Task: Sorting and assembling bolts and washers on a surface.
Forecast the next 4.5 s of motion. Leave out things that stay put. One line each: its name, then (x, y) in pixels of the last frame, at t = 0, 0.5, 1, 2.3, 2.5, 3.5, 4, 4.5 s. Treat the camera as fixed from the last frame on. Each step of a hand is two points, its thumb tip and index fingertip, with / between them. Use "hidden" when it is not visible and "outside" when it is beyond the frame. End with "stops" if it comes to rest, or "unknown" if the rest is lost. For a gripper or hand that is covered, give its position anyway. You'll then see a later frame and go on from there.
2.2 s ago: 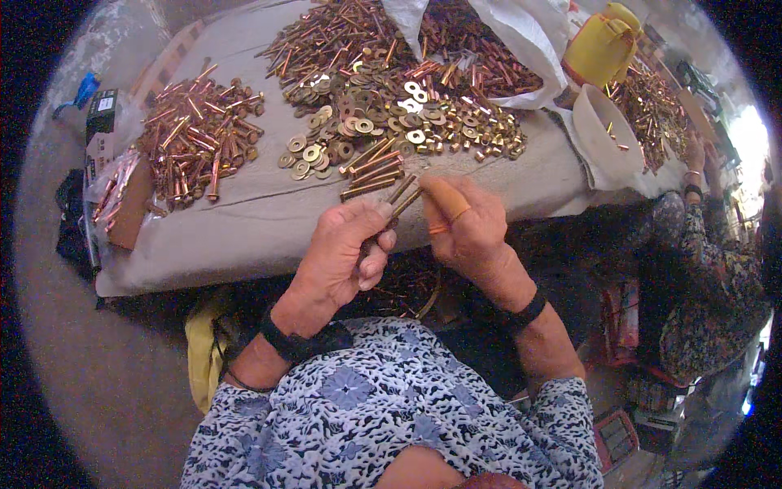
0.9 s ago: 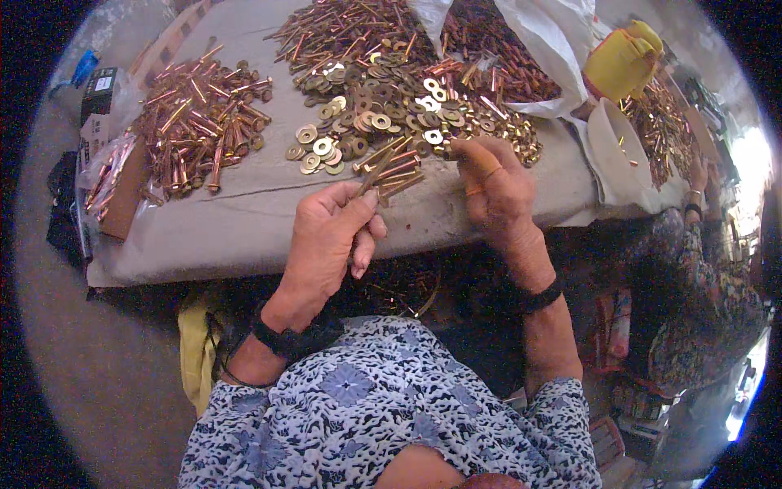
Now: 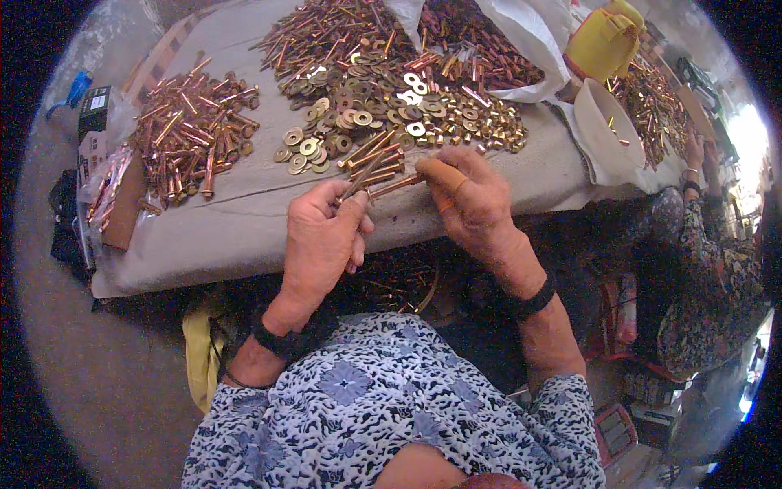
brass bolt: (391, 188) (398, 209) (402, 199) (403, 202) (403, 203) (406, 212) (415, 212) (419, 210)
brass bolt: (359, 180) (382, 197) (386, 195) (385, 198) (387, 197) (392, 206) (399, 205) (402, 204)
copper-colored sleeve: (407, 182) (402, 209) (403, 199) (404, 202) (404, 203) (409, 210) (416, 212) (421, 210)
small brass nut: hidden hidden hidden (425, 194) (425, 194) (426, 204) (437, 204) (443, 202)
left hand: (363, 194)/(367, 197) (388, 211)/(394, 207) (390, 211)/(391, 213) (386, 212)/(386, 214) (387, 212)/(386, 215) (394, 218)/(396, 223) (399, 219)/(400, 223) (401, 219)/(402, 223)
right hand: (438, 184)/(425, 164) (415, 206)/(410, 189) (475, 146)/(483, 136) (430, 199)/(427, 188) (430, 194)/(430, 183) (432, 204)/(439, 207) (437, 202)/(441, 202) (441, 190)/(448, 192)

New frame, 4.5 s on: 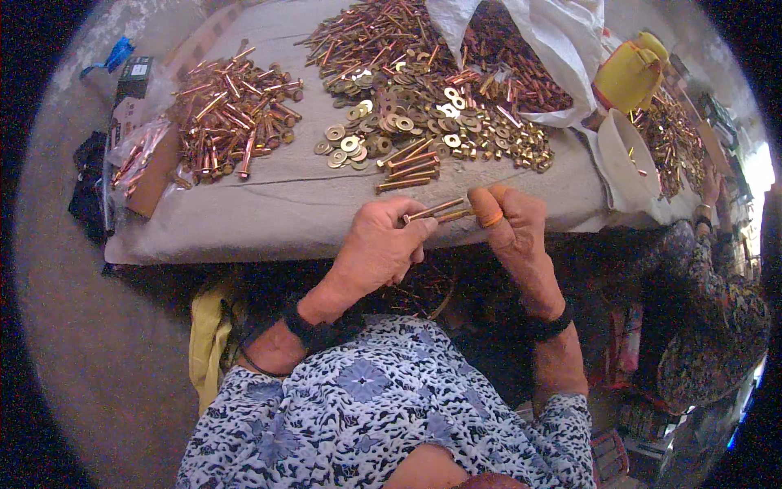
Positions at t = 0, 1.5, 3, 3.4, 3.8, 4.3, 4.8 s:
brass bolt: (434, 209) (425, 198) (244, 27) (339, 96) (438, 187) (439, 187) (437, 180)
brass washer: hidden hidden hidden (454, 141) (462, 153) (455, 173) (425, 194)
left hand: (432, 222)/(431, 228) (428, 213)/(427, 215) (260, 74)/(266, 79) (317, 122)/(326, 123) (421, 200)/(428, 205) (422, 203)/(426, 215) (421, 199)/(425, 209)
right hand: (471, 200)/(476, 203) (467, 203)/(469, 191) (488, 169)/(489, 170) (465, 152)/(465, 137) (475, 159)/(474, 149) (464, 189)/(461, 170) (514, 118)/(523, 114)

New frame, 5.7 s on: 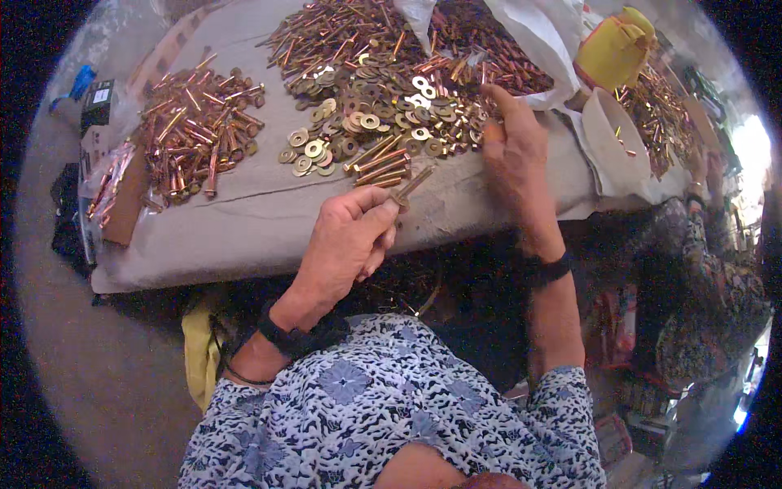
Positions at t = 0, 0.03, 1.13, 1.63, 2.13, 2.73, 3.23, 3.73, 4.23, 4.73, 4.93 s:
brass bolt: (413, 185) (412, 185) (416, 220) (421, 206) stops
copper-colored sleeve: (484, 100) (481, 103) (419, 220) (420, 206) stops
small brass nut: hidden hidden hidden hidden (469, 151) (442, 188) (436, 193) (433, 200) (434, 197) (440, 196) (441, 194)
left hand: (393, 205)/(400, 217) (393, 205)/(400, 218) (410, 225)/(416, 226) (405, 213)/(408, 223) (403, 211)/(405, 223) (402, 211)/(403, 226) (400, 211)/(401, 224) (400, 219)/(399, 229) (398, 215)/(396, 217) (403, 214)/(402, 222) (401, 211)/(402, 222)
right hand: (492, 120)/(491, 95) (491, 122)/(489, 97) (428, 223)/(431, 213) (490, 140)/(494, 130) (475, 158)/(478, 148) (446, 193)/(443, 172) (442, 204)/(438, 182) (442, 200)/(440, 190) (442, 197)/(439, 205) (445, 191)/(444, 189) (445, 192)/(454, 195)

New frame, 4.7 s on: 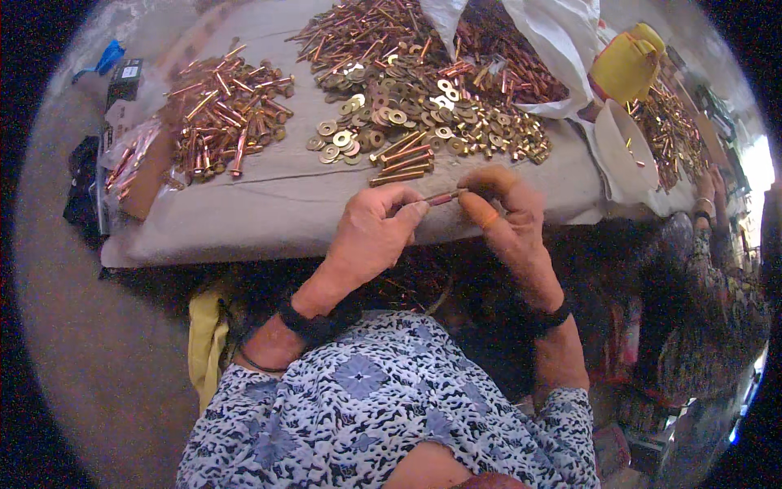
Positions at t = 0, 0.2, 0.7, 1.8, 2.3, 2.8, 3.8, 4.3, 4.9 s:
copper-colored sleeve: (440, 199) (438, 199) (442, 199) (424, 199) (431, 202) hidden hidden hidden hidden
small brass nut: (461, 192) (460, 192) (463, 191) (441, 196) hidden hidden hidden hidden hidden
left hand: (423, 208)/(422, 217) (422, 205)/(422, 217) (428, 206)/(428, 220) (411, 201)/(415, 207) (411, 206)/(414, 212) (367, 150)/(357, 134) (360, 146)/(353, 143) (368, 163)/(366, 152) (382, 181)/(381, 180)
right hand: (466, 186)/(464, 186) (465, 189)/(473, 193) (482, 171)/(475, 156) (452, 196)/(449, 182) (466, 184)/(478, 210) (464, 177)/(464, 175) (428, 179)/(429, 156) (430, 188)/(435, 170) (448, 197)/(447, 183)

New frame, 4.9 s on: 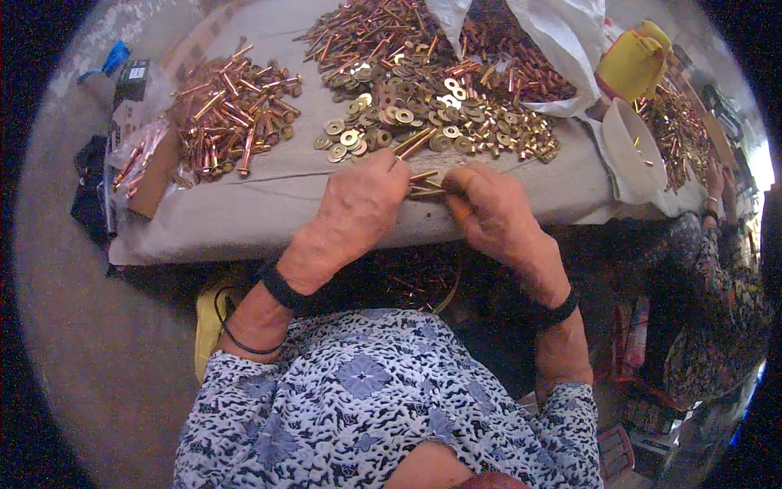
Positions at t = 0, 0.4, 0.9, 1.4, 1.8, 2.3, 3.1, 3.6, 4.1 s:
bunch of brass bolts: (419, 169) (429, 150) (443, 156) (415, 170) (389, 177) (381, 181) (389, 181) (380, 175) (383, 180)
brass washer: hidden hidden hidden hidden hidden (447, 140) (432, 163) (420, 165) (419, 188)
left hand: (390, 183)/(389, 182) (384, 152)/(384, 146) (423, 167)/(403, 156) (425, 174)/(436, 175) (410, 181)/(422, 188) (400, 182)/(397, 204) (409, 188)/(408, 199) (401, 183)/(401, 197) (403, 187)/(401, 197)
right hand: (457, 199)/(455, 184) (493, 178)/(492, 163) (483, 179)/(482, 167) (441, 193)/(446, 177) (437, 201)/(428, 190) (448, 155)/(452, 142) (444, 169)/(443, 157) (432, 188)/(430, 168) (428, 183)/(427, 180)

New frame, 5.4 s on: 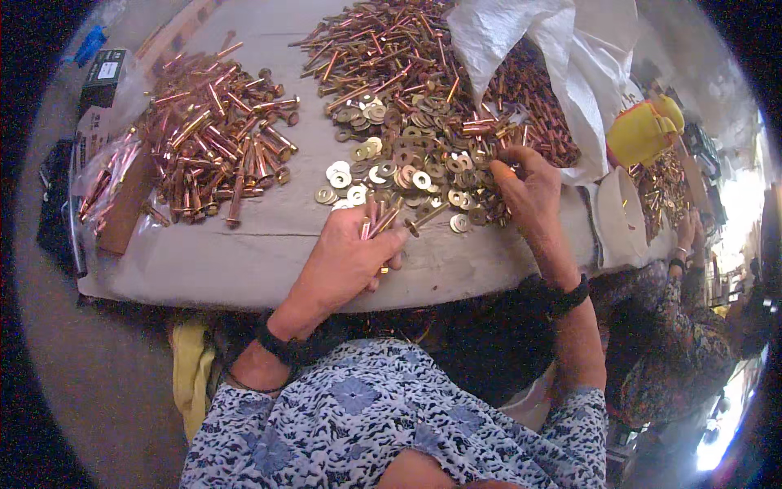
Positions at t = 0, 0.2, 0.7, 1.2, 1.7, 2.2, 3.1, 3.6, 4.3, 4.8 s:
bunch of brass bolts: (380, 221) (381, 218) (392, 222) (399, 224) (399, 230) (396, 232) (395, 230) (411, 233) stops
copper-colored sleeve: (502, 165) (502, 169) (486, 197) (483, 208) (452, 236) (443, 242) (440, 236) (449, 250) stops
small brass nut: hidden hidden hidden hidden hidden hidden (499, 217) (474, 245) (475, 244) (469, 254)
left hand: (403, 234)/(395, 243) (401, 231)/(392, 247) (414, 231)/(403, 246) (417, 236)/(407, 250) (422, 241)/(414, 251) (422, 247)/(416, 249) (421, 242)/(413, 252) (428, 254)/(418, 258) stops
right hand: (496, 164)/(505, 152) (503, 177)/(508, 156) (488, 199)/(491, 182) (493, 207)/(488, 190) (465, 238)/(464, 228) (484, 242)/(479, 232) (498, 231)/(504, 221) (474, 254)/(476, 240) (477, 251)/(477, 237) (476, 258)/(472, 252)

